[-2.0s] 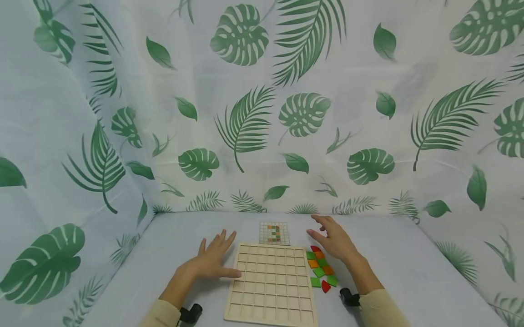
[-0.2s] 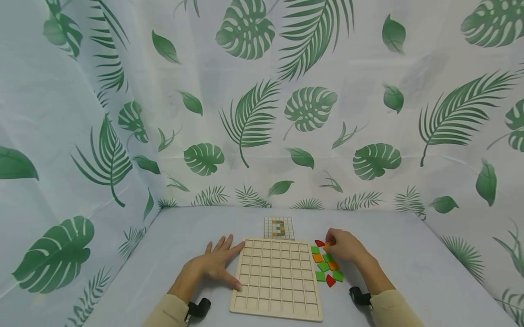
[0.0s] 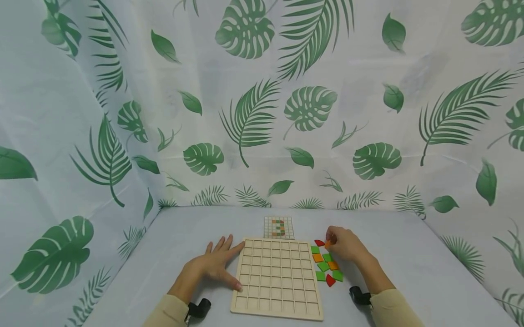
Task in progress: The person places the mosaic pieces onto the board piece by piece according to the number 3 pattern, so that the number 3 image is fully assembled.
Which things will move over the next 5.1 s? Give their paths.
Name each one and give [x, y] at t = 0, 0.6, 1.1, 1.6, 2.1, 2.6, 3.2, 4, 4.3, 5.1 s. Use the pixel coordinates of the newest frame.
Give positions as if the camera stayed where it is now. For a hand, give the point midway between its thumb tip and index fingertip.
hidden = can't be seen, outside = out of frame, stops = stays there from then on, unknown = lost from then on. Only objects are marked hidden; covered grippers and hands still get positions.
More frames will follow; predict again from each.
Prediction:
orange square tile: [327, 244] [315, 229] [298, 228] [286, 232] [275, 240] [270, 248] [269, 252] stops
right hand: [336, 245] [320, 227] [304, 228] [293, 233] [282, 241] [277, 247] [276, 253] [274, 253] [274, 253] [282, 234]

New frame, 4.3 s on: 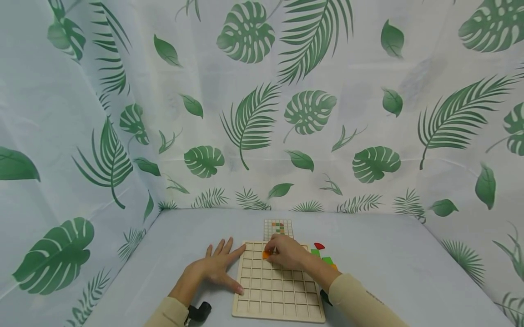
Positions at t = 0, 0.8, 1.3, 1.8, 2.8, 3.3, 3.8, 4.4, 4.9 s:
right hand: [274, 256] [282, 237] [299, 228] [308, 230] [316, 236] [319, 243] [320, 249] [321, 251] [321, 246]

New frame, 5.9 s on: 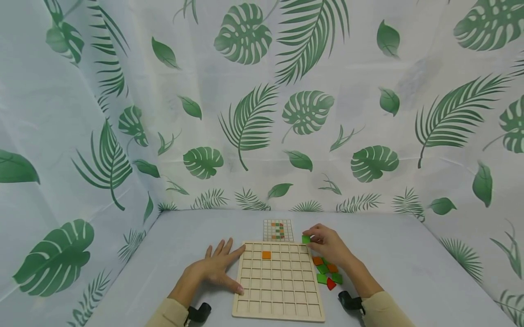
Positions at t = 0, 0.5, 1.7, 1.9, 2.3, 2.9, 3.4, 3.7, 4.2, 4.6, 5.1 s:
green square tile: [306, 240] [299, 240] [280, 247] [277, 249] [276, 253] stops
right hand: [313, 239] [306, 239] [288, 247] [285, 249] [284, 252] [283, 255] [282, 255] [282, 255] [282, 256] [281, 252] [284, 241]

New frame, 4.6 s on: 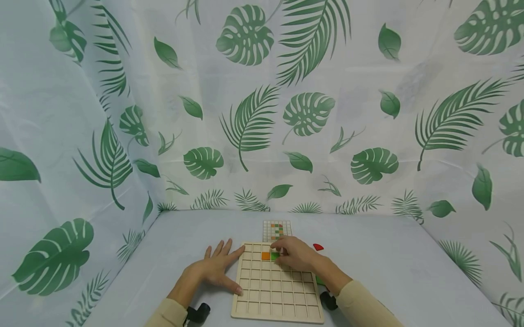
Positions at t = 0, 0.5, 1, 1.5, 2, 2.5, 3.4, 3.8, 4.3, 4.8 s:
red quarter-circle tile: [318, 247] [318, 247] [318, 247] [318, 247] [318, 247] [318, 247] [316, 246] [316, 247] [315, 243] [311, 239]
right hand: [280, 253] [284, 242] [295, 234] [306, 230] [311, 230] [315, 231] [322, 246] [322, 247] [320, 245] [316, 240]

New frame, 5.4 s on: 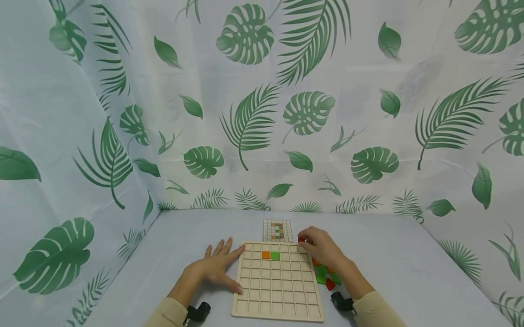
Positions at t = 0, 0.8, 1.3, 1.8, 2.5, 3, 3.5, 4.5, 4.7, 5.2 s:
red quarter-circle tile: [301, 241] [292, 243] [287, 247] [285, 252] [284, 253] stops
right hand: [306, 240] [296, 244] [292, 249] [290, 254] [289, 255] [289, 256] [289, 257] [298, 241] [303, 240] [313, 238]

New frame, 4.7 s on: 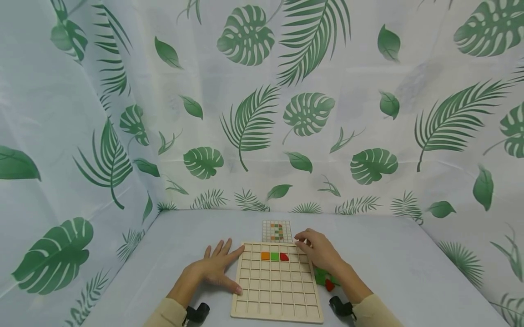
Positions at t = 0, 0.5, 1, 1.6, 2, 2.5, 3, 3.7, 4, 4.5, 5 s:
green square tile: hidden hidden [325, 262] [325, 262] [325, 262] [324, 261] [325, 260] [323, 257] [323, 256] [321, 250] [304, 247]
right hand: [303, 241] [312, 239] [319, 240] [323, 243] [326, 250] [329, 258] [330, 259] [330, 257] [329, 256] [326, 249] [310, 247]

